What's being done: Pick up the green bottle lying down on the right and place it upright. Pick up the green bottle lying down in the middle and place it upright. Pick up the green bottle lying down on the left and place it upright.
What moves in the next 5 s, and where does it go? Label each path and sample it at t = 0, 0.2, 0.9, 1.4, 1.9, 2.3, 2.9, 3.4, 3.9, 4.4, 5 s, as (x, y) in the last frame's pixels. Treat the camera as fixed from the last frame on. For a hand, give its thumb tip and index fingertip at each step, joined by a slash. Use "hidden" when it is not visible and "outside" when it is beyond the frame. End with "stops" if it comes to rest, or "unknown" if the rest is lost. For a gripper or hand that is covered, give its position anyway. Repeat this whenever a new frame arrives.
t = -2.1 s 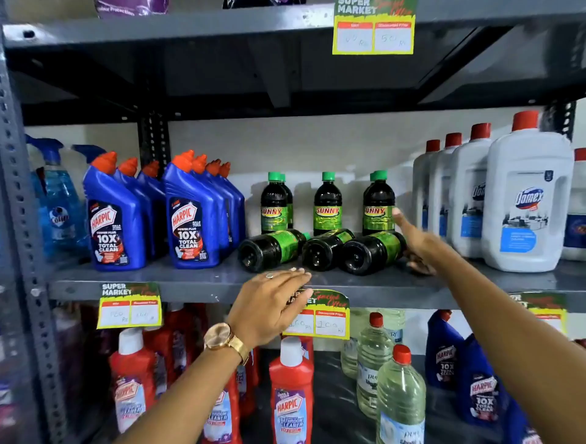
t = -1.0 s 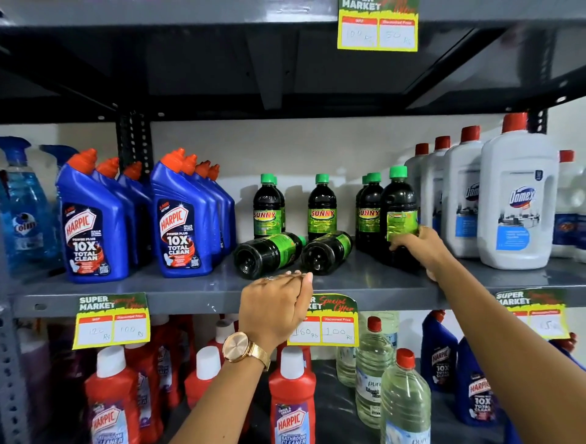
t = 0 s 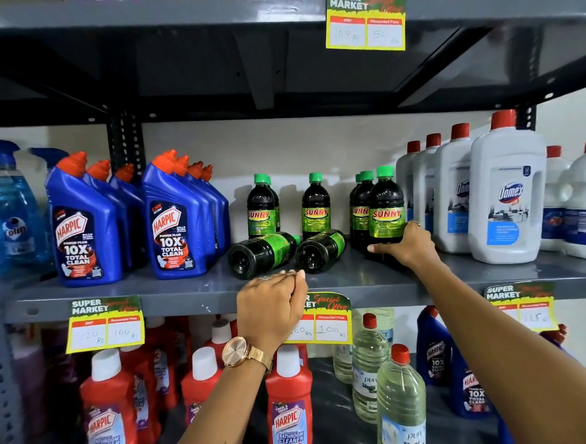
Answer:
dark Sunny bottle with green cap and label: (320, 251) (320, 251) (320, 251) (322, 225) (306, 223) (332, 218) (332, 218) (329, 219) stops
left hand: (297, 271)/(292, 297) (296, 272)/(292, 298) (228, 269)/(224, 274) (223, 272)/(221, 290) (223, 272)/(220, 289) (223, 272)/(220, 289) (223, 272)/(220, 294) (222, 272)/(220, 293) (222, 272)/(219, 295) (225, 272)/(219, 296) (213, 274)/(207, 292)
right hand: (367, 248)/(397, 234) (367, 248)/(396, 235) (309, 219)/(335, 248) (312, 223)/(330, 246) (308, 237)/(334, 229) (319, 244)/(343, 241) (309, 249)/(350, 232) (310, 246)/(331, 237) (307, 248)/(341, 235) (307, 254)/(345, 233) (244, 228)/(277, 255)

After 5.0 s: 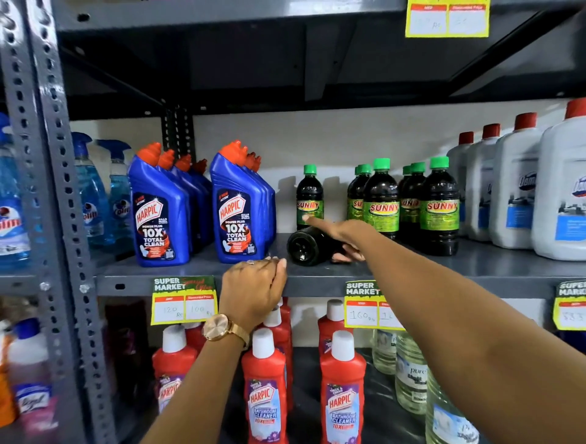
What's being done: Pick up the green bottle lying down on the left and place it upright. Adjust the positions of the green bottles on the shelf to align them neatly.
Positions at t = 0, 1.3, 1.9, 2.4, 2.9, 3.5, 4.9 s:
dark Sunny bottle with green cap and label: (316, 244) (314, 210) stops
left hand: (280, 259)/(272, 276) (278, 257)/(275, 271) (278, 257)/(275, 273) (281, 259)/(277, 278) (332, 248)/(296, 223) (329, 249)/(298, 231) (323, 254)/(279, 218)
right hand: (302, 217)/(330, 245) (298, 242)/(315, 227) (297, 244)/(318, 224) (301, 244)/(318, 228) (381, 248)/(399, 243) (359, 246)/(378, 235) (378, 253)/(383, 247)

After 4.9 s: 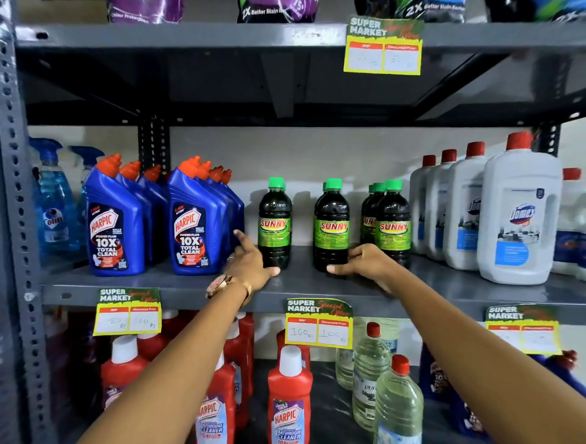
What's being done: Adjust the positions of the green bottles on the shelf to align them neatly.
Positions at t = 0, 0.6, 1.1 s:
left hand: (277, 269)/(237, 232) (319, 274)/(319, 275) (333, 278)/(332, 274)
right hand: (328, 271)/(336, 264) (376, 267)/(387, 253) (374, 266)/(394, 251)

